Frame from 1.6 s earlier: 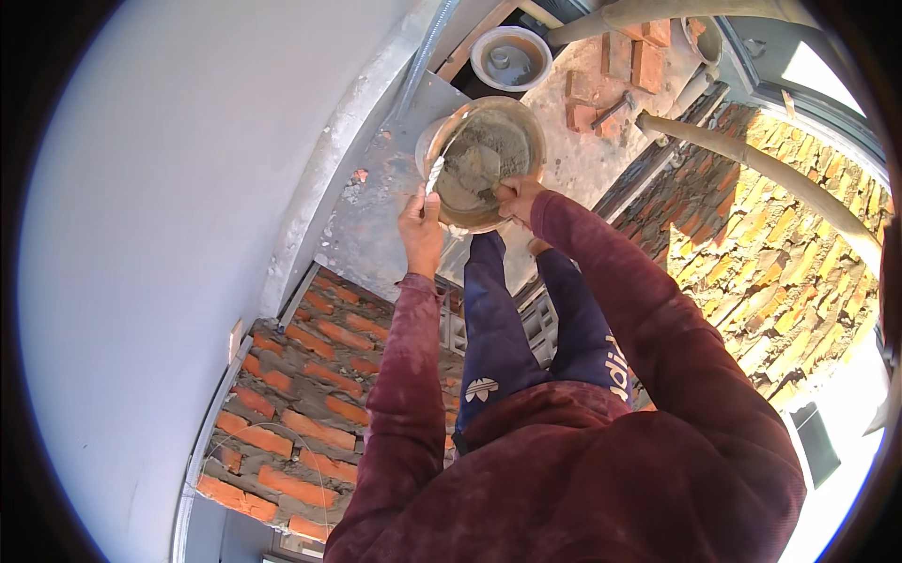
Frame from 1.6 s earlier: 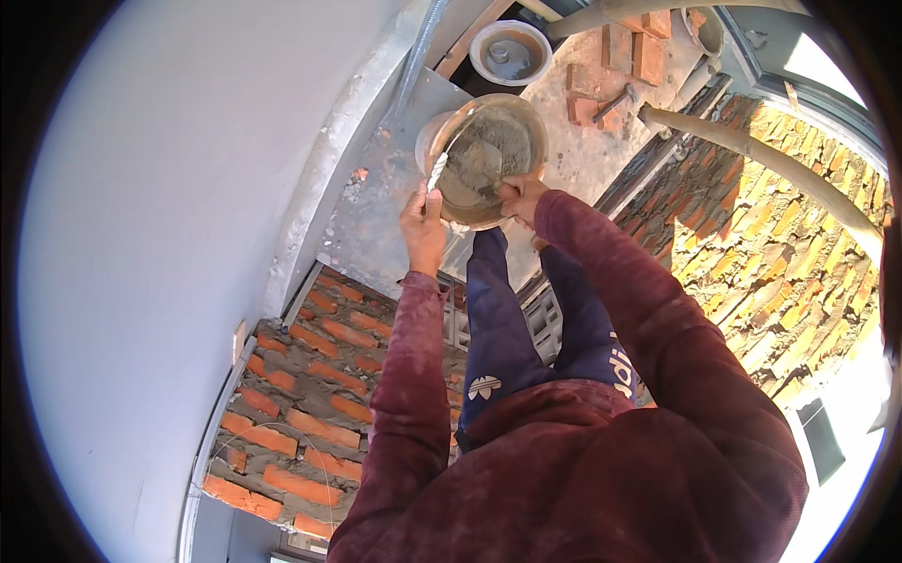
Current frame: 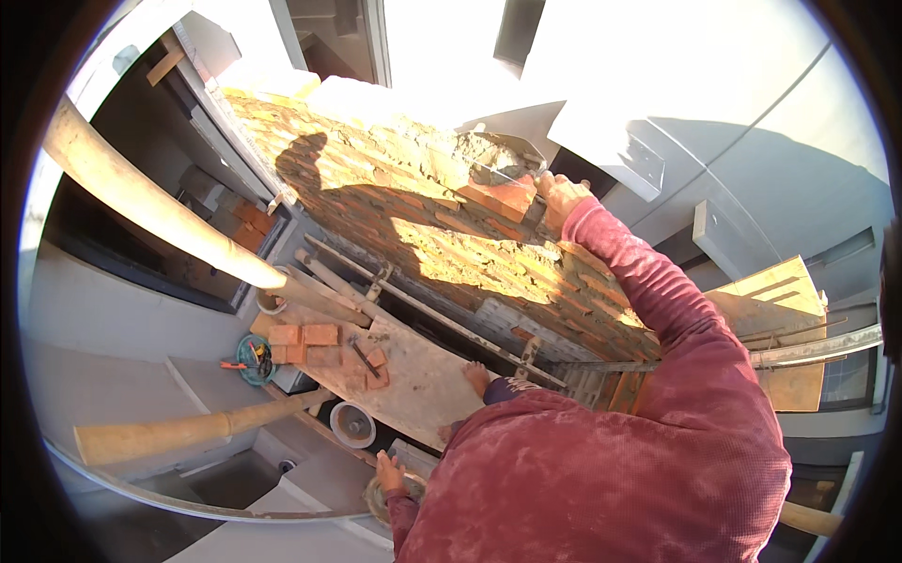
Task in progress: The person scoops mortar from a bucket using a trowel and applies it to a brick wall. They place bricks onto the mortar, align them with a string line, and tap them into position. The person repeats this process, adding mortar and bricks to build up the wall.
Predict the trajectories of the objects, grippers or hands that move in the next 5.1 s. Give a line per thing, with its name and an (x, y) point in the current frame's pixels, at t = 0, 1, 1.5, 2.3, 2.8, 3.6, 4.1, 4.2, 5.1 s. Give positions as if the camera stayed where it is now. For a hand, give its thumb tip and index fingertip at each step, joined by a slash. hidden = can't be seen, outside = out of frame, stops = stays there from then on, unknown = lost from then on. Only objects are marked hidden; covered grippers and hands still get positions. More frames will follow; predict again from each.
steel mason's trowel: (513, 160) (508, 167) (553, 163) (564, 234) (404, 460) (393, 483) (377, 463) (383, 453) (412, 482)
left hand: (377, 455)/(379, 451) (399, 455)/(401, 454) (397, 452)/(402, 451) (404, 489)/(407, 486) (414, 526)/(419, 533) (418, 516)/(418, 513) (410, 507)/(406, 506) (408, 507)/(404, 505) (416, 514)/(414, 511)
right hand: (559, 203)/(559, 188) (548, 152)/(562, 169) (608, 174)/(604, 172) (600, 279)/(599, 264) (439, 444)/(429, 438) (406, 467)/(395, 467) (401, 449)/(396, 446) (404, 441)/(399, 437) (436, 474)/(432, 471)

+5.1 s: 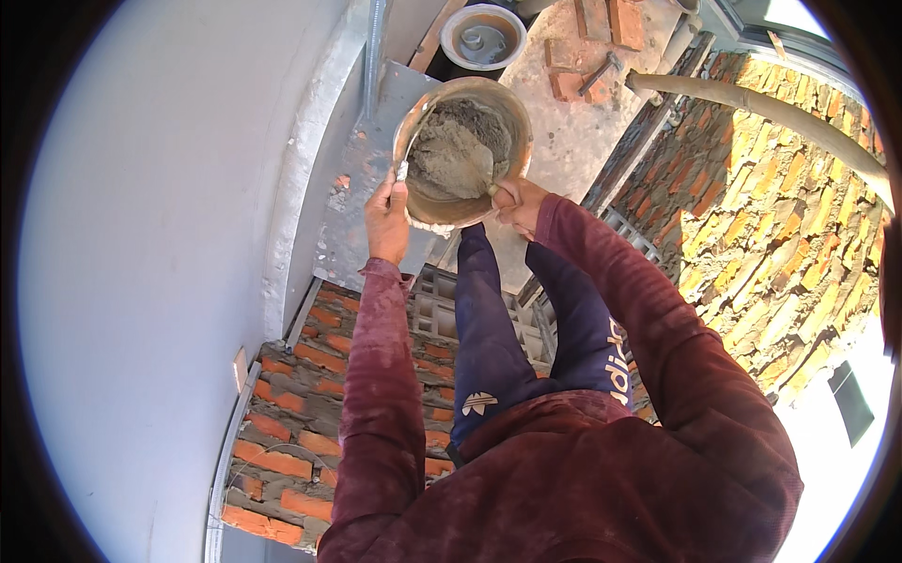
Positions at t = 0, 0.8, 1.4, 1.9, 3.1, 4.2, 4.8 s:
steel mason's trowel: (469, 169) (641, 311) (773, 488) (770, 444) (785, 457) (754, 463) (721, 416)
orange mortar bucket: (461, 152) (543, 198) stops
left hand: (401, 182)/(393, 169) (343, 214)/(347, 191) (797, 381)/(770, 363) unknown
right hand: (499, 220)/(502, 210) (630, 398)/(633, 385) (735, 512)/(736, 506) (730, 467)/(737, 467) (761, 503)/(776, 485) (725, 503)/(730, 498) (694, 437)/(694, 439)

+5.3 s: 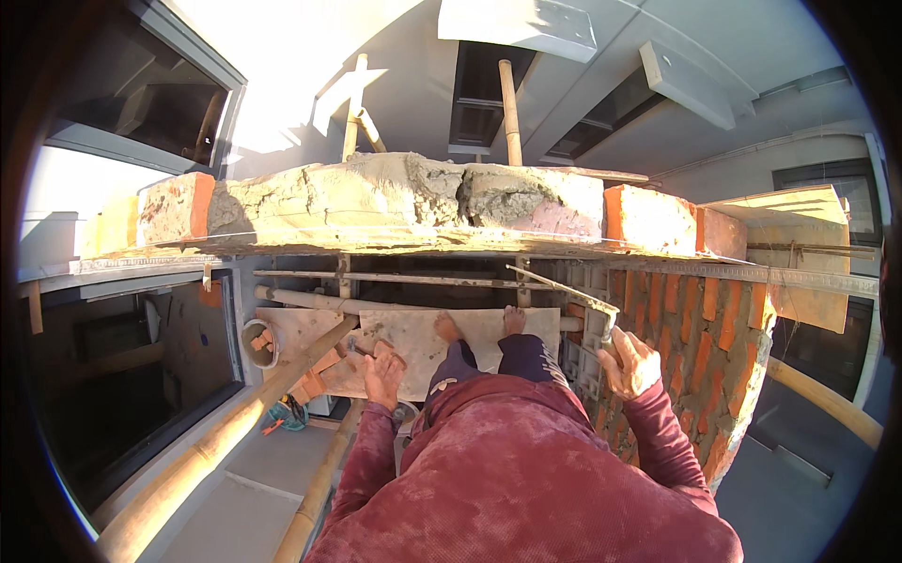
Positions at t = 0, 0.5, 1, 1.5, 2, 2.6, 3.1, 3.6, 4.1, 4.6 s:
steel mason's trowel: (575, 293) (581, 226) (371, 145) (582, 174) (448, 414) (450, 469) (471, 445) (478, 443) (487, 473) (488, 460)
orange mortar bucket: (457, 499) (457, 499) (457, 499) (457, 499) (457, 499) (474, 481) (466, 486) stops
left hand: (366, 355)/(385, 353) (411, 359)/(415, 358) (406, 354)/(411, 354) (397, 369)/(400, 363) (472, 503)/(472, 499) (493, 482)/(496, 478) (490, 475)/(488, 473) (493, 479)/(492, 473) (515, 510)/(516, 492) (428, 489)/(424, 445)
right hand: (604, 352)/(614, 329) (664, 289)/(657, 228) (466, 189)/(434, 141) (670, 260)/(654, 210) (516, 400)/(501, 389) (459, 456)/(453, 450) (487, 435)/(480, 432) (498, 428)/(485, 429) (511, 453)/(495, 454) (584, 456)/(560, 445)

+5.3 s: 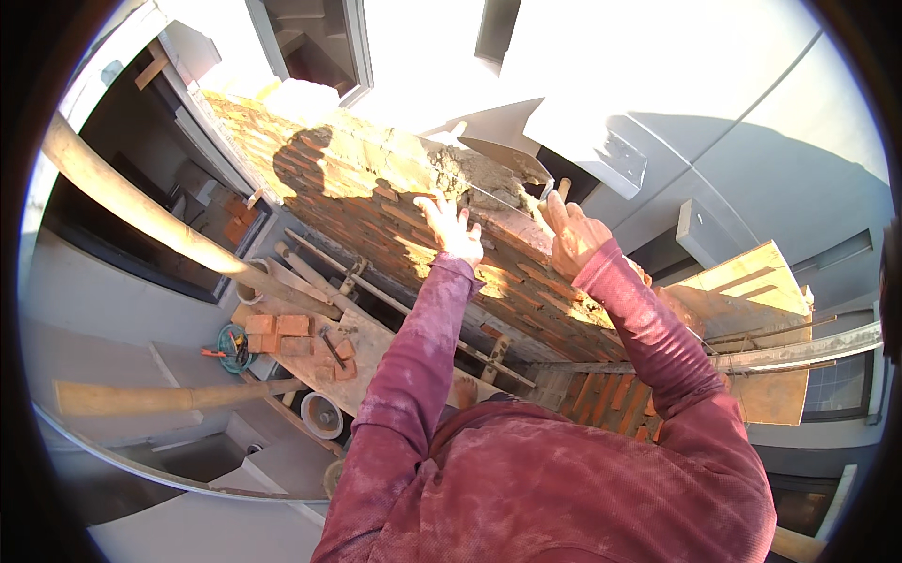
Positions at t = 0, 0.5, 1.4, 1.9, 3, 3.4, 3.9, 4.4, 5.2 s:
steel mason's trowel: (513, 162) (535, 169) (549, 200) (550, 186) (512, 241) (525, 293) (343, 409) (343, 513) (286, 309)
right hand: (559, 233)/(558, 197) (580, 223)/(579, 201) (604, 186)/(595, 200) (608, 193)/(606, 210) (508, 303)/(517, 299) (539, 349)/(540, 351) (399, 411)/(393, 399) (370, 487)/(360, 484) (312, 336)/(310, 321)

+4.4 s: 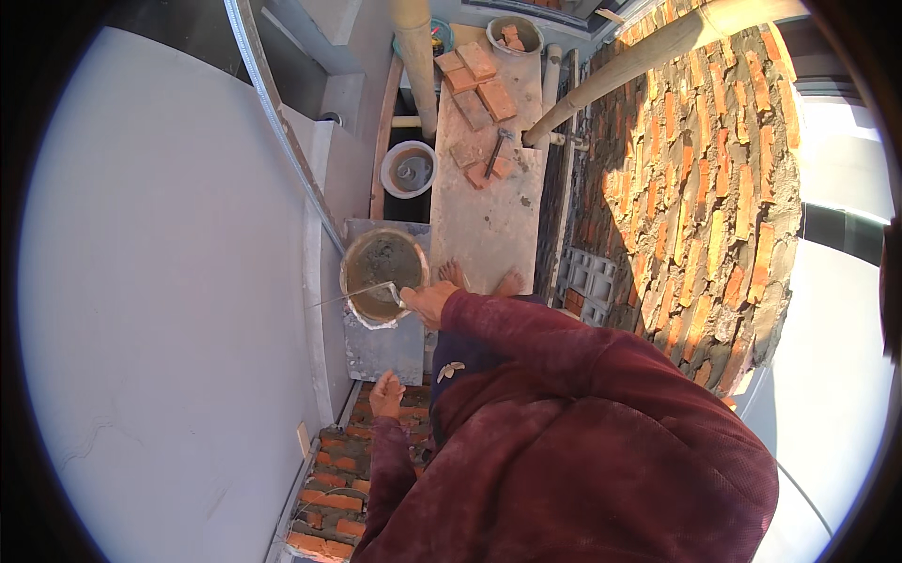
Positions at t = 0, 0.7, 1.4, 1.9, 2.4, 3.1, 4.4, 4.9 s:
steel mason's trowel: (364, 291) (513, 87) (506, 89) (534, 124) (687, 235) (635, 382) (667, 356) (825, 296)
red clay brick: (496, 99) (496, 99) (491, 102) (502, 135) (652, 223) (828, 260) (794, 229) (793, 224)
left hand: (394, 376)/(390, 369) (410, 16)/(375, 2) unknown
right hand: (424, 307)/(419, 293) (502, 128)/(515, 118) (496, 119)/(507, 116) (523, 161)/(521, 166) (644, 284)/(638, 281) (606, 380)/(594, 379) (633, 361)/(619, 372) (794, 326)/(793, 331)

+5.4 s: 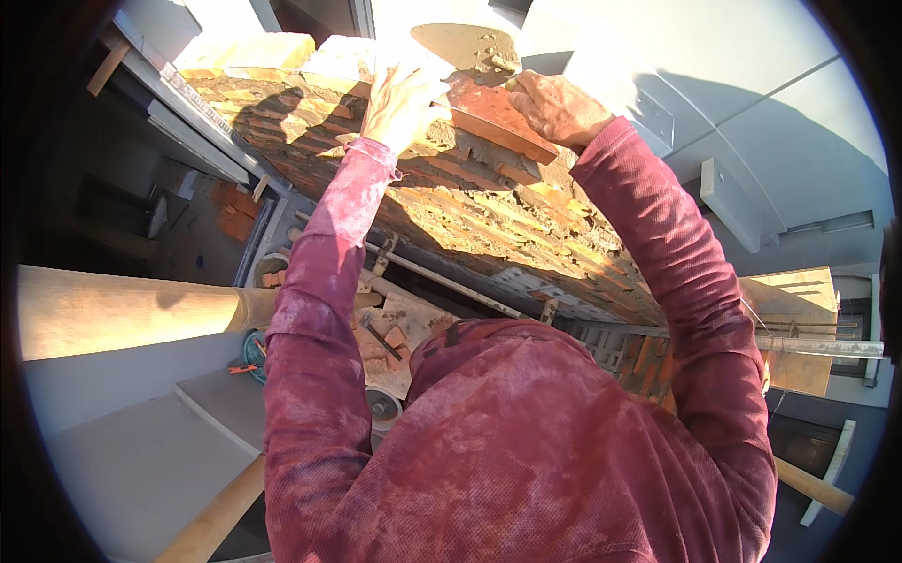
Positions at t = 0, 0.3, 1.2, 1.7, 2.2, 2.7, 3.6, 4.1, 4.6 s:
steel mason's trowel: (472, 49) (480, 49) (515, 51) (497, 40) (557, 108) (546, 197) (570, 111) (713, 173) (511, 375)
red clay brick: (496, 118) (498, 117) (500, 118) (499, 114) (484, 116) (518, 114) (518, 113) (537, 116) (505, 146)
left hand: (444, 108)/(441, 87) (449, 108)/(450, 87) (463, 116)/(475, 101) (454, 113)/(462, 100) (430, 77)/(436, 60) (484, 98)/(503, 76) (485, 130)/(495, 109) (498, 147)/(501, 110) (480, 457)/(469, 453)
right hand: (517, 99)/(517, 90) (532, 98)/(528, 82) (578, 117)/(574, 107) (560, 107)/(550, 93) (598, 215)/(604, 191) (576, 271)/(580, 260) (621, 140)/(618, 139) (748, 255)/(744, 226) (571, 376)/(566, 366)

